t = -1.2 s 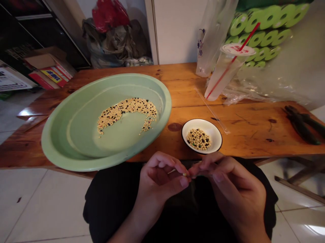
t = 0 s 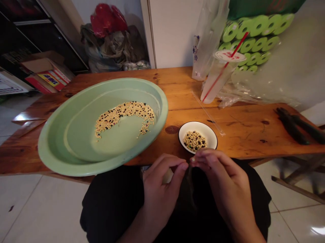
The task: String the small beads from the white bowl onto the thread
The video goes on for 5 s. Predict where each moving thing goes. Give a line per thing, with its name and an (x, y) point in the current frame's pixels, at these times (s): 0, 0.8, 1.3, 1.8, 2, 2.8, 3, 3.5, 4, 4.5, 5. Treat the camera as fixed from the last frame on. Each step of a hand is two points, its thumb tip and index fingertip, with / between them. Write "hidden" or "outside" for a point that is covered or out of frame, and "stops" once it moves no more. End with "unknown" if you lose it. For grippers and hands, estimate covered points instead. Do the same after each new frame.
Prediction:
thin beading thread: (189, 163) (197, 162) (199, 156) (197, 157) (197, 158) (200, 178) (197, 179) (195, 180) (190, 178) (200, 162) (199, 162)
left hand: (184, 163)/(189, 167) (190, 167)/(193, 167) unknown
right hand: (209, 155)/(203, 155) (203, 157)/(201, 163) (205, 155)/(203, 160) (202, 156)/(201, 162) (202, 156)/(200, 163) (210, 176)/(216, 190) (206, 176)/(212, 192) (205, 175)/(211, 191) (195, 173)/(199, 185) (223, 157)/(221, 151) (204, 158)/(201, 164)

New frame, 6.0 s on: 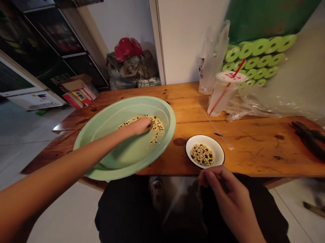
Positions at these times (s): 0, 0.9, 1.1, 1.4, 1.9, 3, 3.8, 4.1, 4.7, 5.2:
thin beading thread: (200, 177) (202, 186) (198, 186) (197, 186) (196, 181) (206, 170) (203, 172) stops
left hand: (157, 129)/(156, 128) (193, 187)/(197, 186) (188, 188)/(191, 187) (187, 186)/(191, 188) (186, 185)/(187, 182) (188, 161)/(193, 157) (191, 167)/(196, 166) (193, 172)/(190, 163) (193, 174)/(191, 164) (195, 173)/(197, 170)
right hand: (205, 171)/(202, 180) (210, 186)/(210, 195) (207, 187)/(206, 195) (205, 188)/(205, 195) (203, 179)/(201, 189) (222, 166)/(221, 157) (214, 170)/(212, 175) (216, 177)/(215, 183) (215, 180)/(216, 186) (210, 173)/(208, 181)

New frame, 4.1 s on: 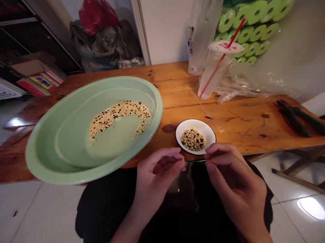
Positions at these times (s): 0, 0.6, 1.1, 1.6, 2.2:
thin beading thread: (196, 161) (196, 161) (194, 161) (198, 154) (192, 161)
left hand: (184, 161)/(181, 152) (185, 163)/(182, 154) (187, 162)/(188, 159) (184, 147)/(187, 145) (184, 155)/(187, 158)
right hand: (209, 164)/(209, 171) (209, 167)/(210, 175) (202, 160)/(201, 169) (214, 154)/(215, 145) (233, 135)/(230, 132)

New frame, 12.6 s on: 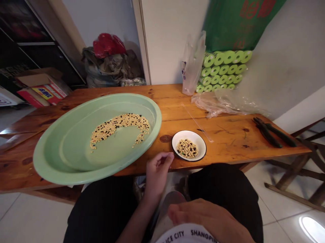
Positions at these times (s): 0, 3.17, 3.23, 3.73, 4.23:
plastic drink cup with red straw: hidden hidden hidden (201, 212) (205, 189)
left hand: (173, 154)/(174, 156) (166, 153)/(168, 160) (166, 153)/(168, 160) unknown

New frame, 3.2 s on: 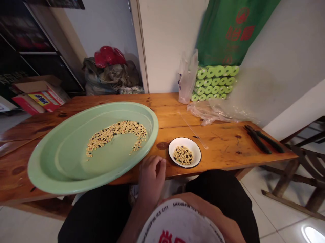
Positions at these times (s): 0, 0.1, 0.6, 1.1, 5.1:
plastic drink cup with red straw: hidden hidden (193, 214) (197, 193) hidden

